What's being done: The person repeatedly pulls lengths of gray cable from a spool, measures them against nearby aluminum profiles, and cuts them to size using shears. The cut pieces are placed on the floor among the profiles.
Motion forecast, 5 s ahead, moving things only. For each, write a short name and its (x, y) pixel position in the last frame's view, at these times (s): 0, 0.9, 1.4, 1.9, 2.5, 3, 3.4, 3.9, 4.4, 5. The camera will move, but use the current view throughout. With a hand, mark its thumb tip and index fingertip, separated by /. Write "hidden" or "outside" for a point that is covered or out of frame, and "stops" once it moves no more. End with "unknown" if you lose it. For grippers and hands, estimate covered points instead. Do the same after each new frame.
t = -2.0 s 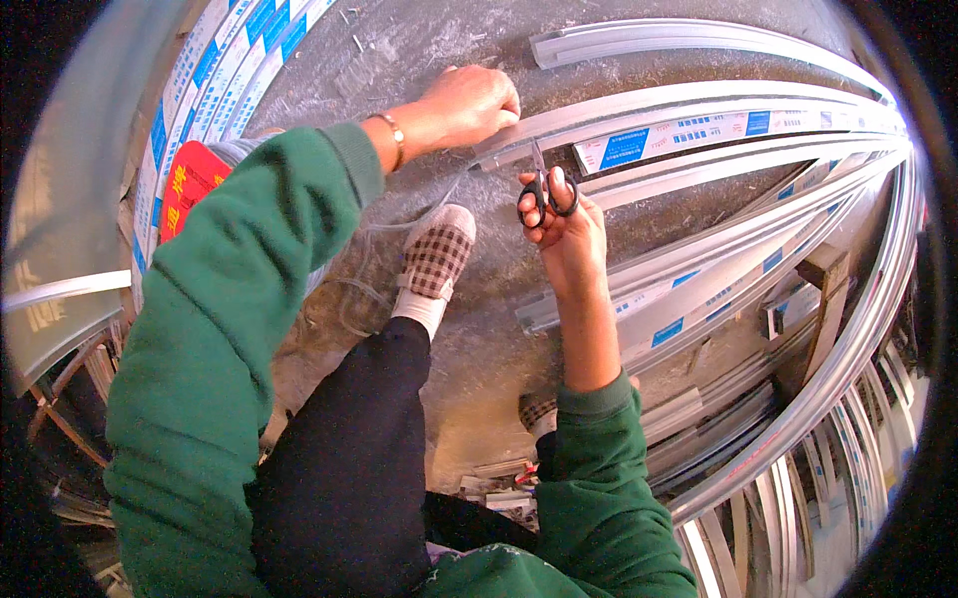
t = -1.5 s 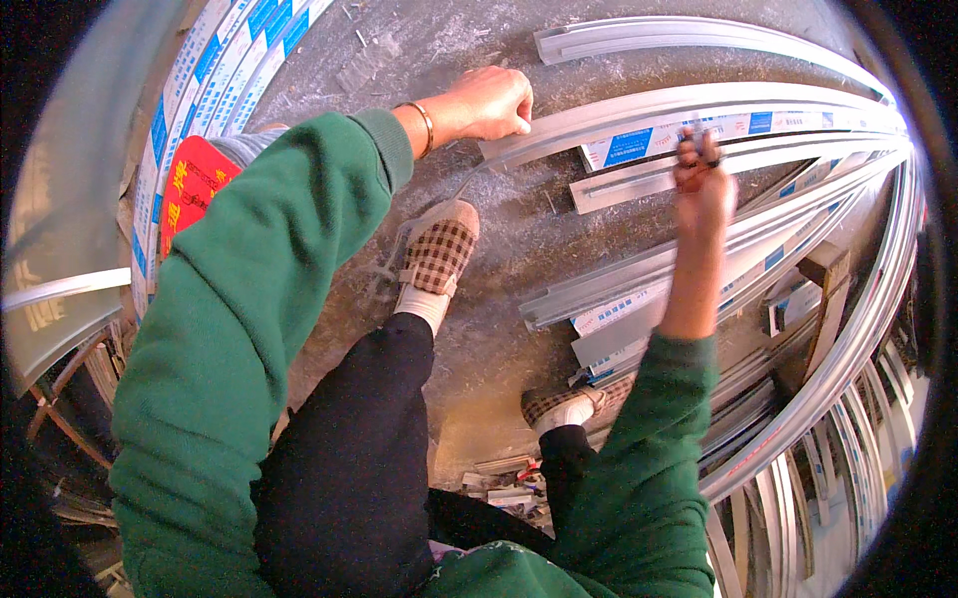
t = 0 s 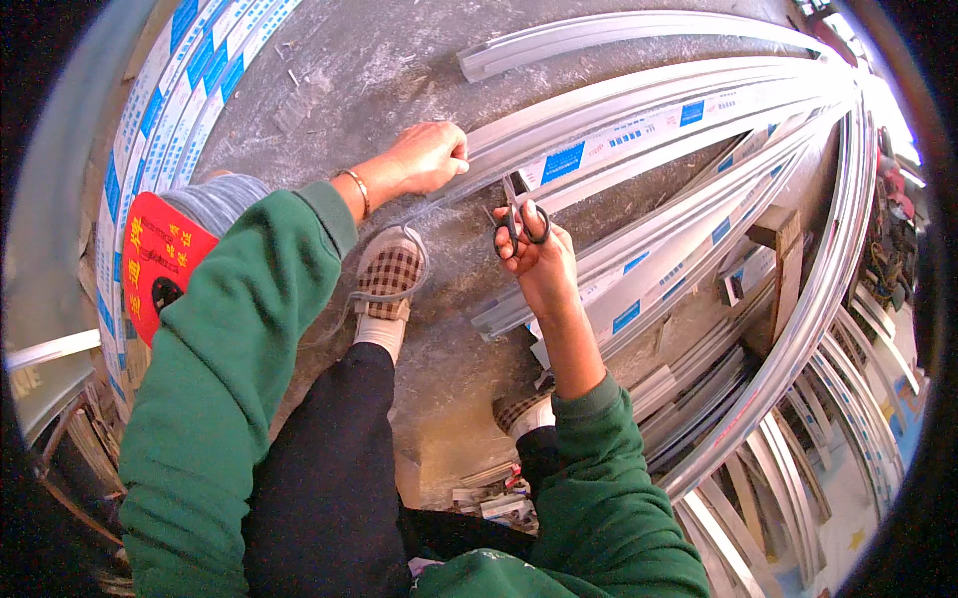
black-handled scissors: (518, 218) (601, 167) (653, 138) (535, 207) (606, 163) (650, 141) (508, 245) (482, 244) (485, 236) (490, 216)
gray sealing strip: (412, 247) (403, 218) (400, 223) (388, 233) (394, 231) (378, 244) (416, 199) (436, 212) stops
left hand: (463, 168)/(455, 161) (450, 174)/(443, 167) (459, 172)/(450, 164) (460, 169)/(451, 163) (453, 176)/(444, 167) (456, 172)/(445, 163) (415, 204)/(409, 195) (434, 222)/(425, 226) stops
right hand: (533, 204)/(502, 214) (609, 152)/(589, 160) (662, 125)/(640, 129) (547, 194)/(518, 203) (614, 148)/(594, 154) (658, 128)/(641, 134) (502, 241)/(499, 249) (468, 241)/(472, 249) (467, 237)/(475, 244) (470, 224)/(494, 234)

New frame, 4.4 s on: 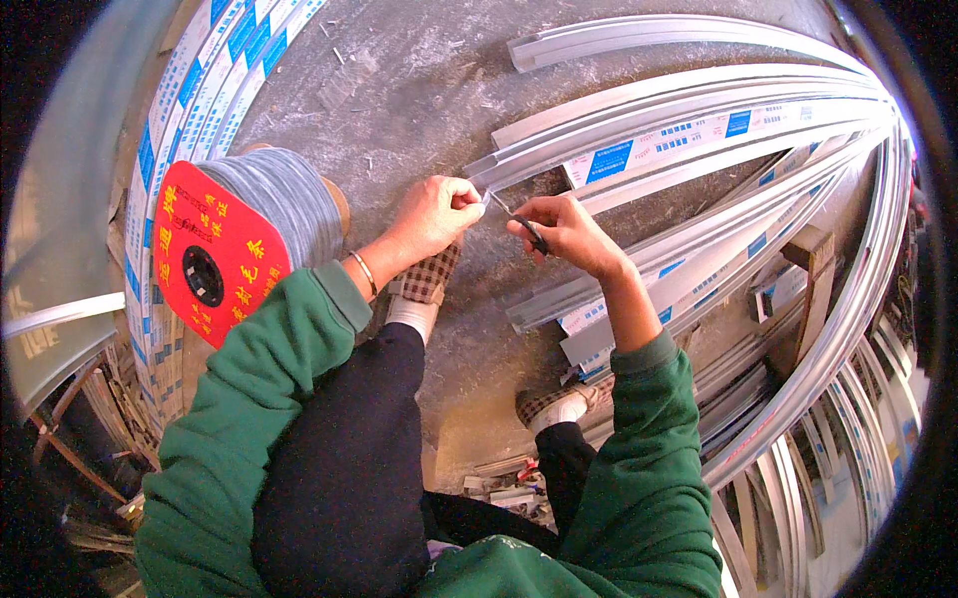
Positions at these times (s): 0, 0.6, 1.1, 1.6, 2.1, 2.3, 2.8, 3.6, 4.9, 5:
black-handled scissors: (525, 227) (532, 208) (526, 215) (562, 180) (695, 198) (449, 270) (607, 216) (807, 249) (577, 175) (587, 177)
red spool of gray strip: (247, 242) (247, 242) (247, 242) (247, 242) (247, 242) (247, 242) (247, 242) (228, 347) hidden hidden
gray sealing strip: (482, 200) (477, 201) (384, 268) (468, 211) (447, 302) (345, 332) (307, 456) (405, 207) (537, 82) (417, 248)
left hand: (482, 211)/(473, 208) (477, 211)/(469, 207) (470, 187)/(469, 196) (440, 137)/(463, 119) (324, 378)/(321, 360) (215, 389)/(212, 381) (64, 223)/(78, 143) (163, 344)/(156, 349) (511, 30)/(501, 15) (554, 45)/(546, 16)
right hand: (508, 227)/(515, 235) (512, 215)/(535, 227) (517, 217)/(517, 223) (560, 199)/(558, 146) (701, 202)/(690, 146) (434, 302)/(439, 240) (597, 238)/(600, 178) (819, 265)/(813, 221) (565, 177)/(573, 158) (575, 176)/(583, 150)

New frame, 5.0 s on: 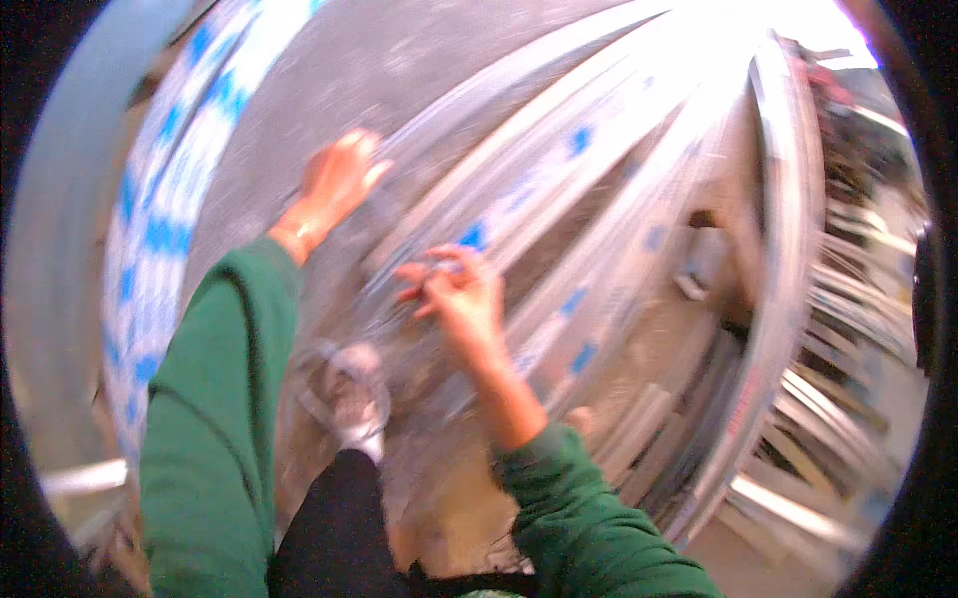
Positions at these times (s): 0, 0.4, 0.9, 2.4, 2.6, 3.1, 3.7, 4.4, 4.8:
black-handled scissors: (439, 274) (449, 248) (537, 149) (578, 225) (571, 229) (552, 228) (527, 248) (514, 257) (502, 248)
gray sealing strip: (337, 381) (353, 357) (344, 382) (303, 368) (301, 366) (298, 362) (341, 378) (277, 337) (281, 312)
long aluminum profile: (516, 67) (567, 40) (557, 105) (601, 162) (596, 167) (574, 174) (519, 189) (523, 222) (508, 207)
left hand: (382, 164)/(368, 140) (405, 179)/(390, 155) (383, 297)/(352, 266) (448, 390)/(415, 364) (433, 388)/(401, 361) (415, 368)/(390, 334) (344, 286)/(337, 276) (179, 281)/(173, 276) (400, 319)/(378, 303)
right hand: (426, 278)/(427, 252) (446, 241)/(451, 221) (523, 133)/(517, 144) (559, 200)/(570, 206) (551, 207)/(560, 210) (536, 206)/(544, 213) (514, 225)/(516, 224) (493, 253)/(512, 252) (480, 242)/(495, 234)

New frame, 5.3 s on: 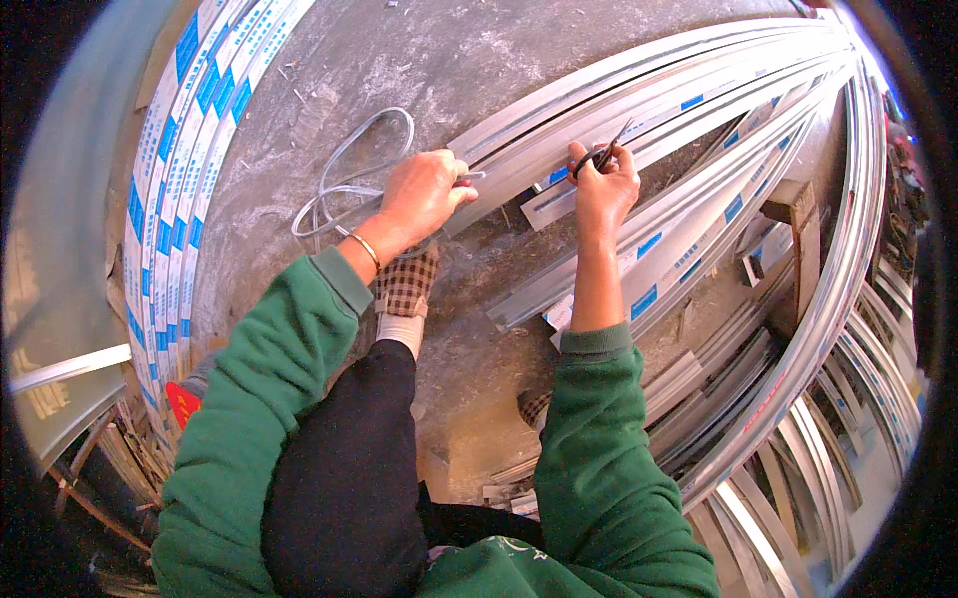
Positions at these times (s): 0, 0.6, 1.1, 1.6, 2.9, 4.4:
black-handled scissors: (602, 155) (615, 161) (587, 170) (578, 173) (531, 219) (564, 228)
gray sealing strip: (347, 179) (346, 184) (355, 191) (355, 191) (356, 192) (379, 239)
long aluminum profile: (629, 123) (633, 132) (613, 136) (614, 139) (607, 145) (607, 145)
left hand: (473, 194)/(460, 185) (465, 183)/(447, 180) (446, 254)/(442, 261) (449, 249)/(443, 250) (456, 247)/(446, 245) (363, 295)/(354, 276)
right hand: (575, 147)/(594, 154) (592, 155)/(610, 156) (574, 153)/(574, 156) (566, 158)/(560, 160) (518, 213)/(513, 222) (572, 208)/(552, 225)

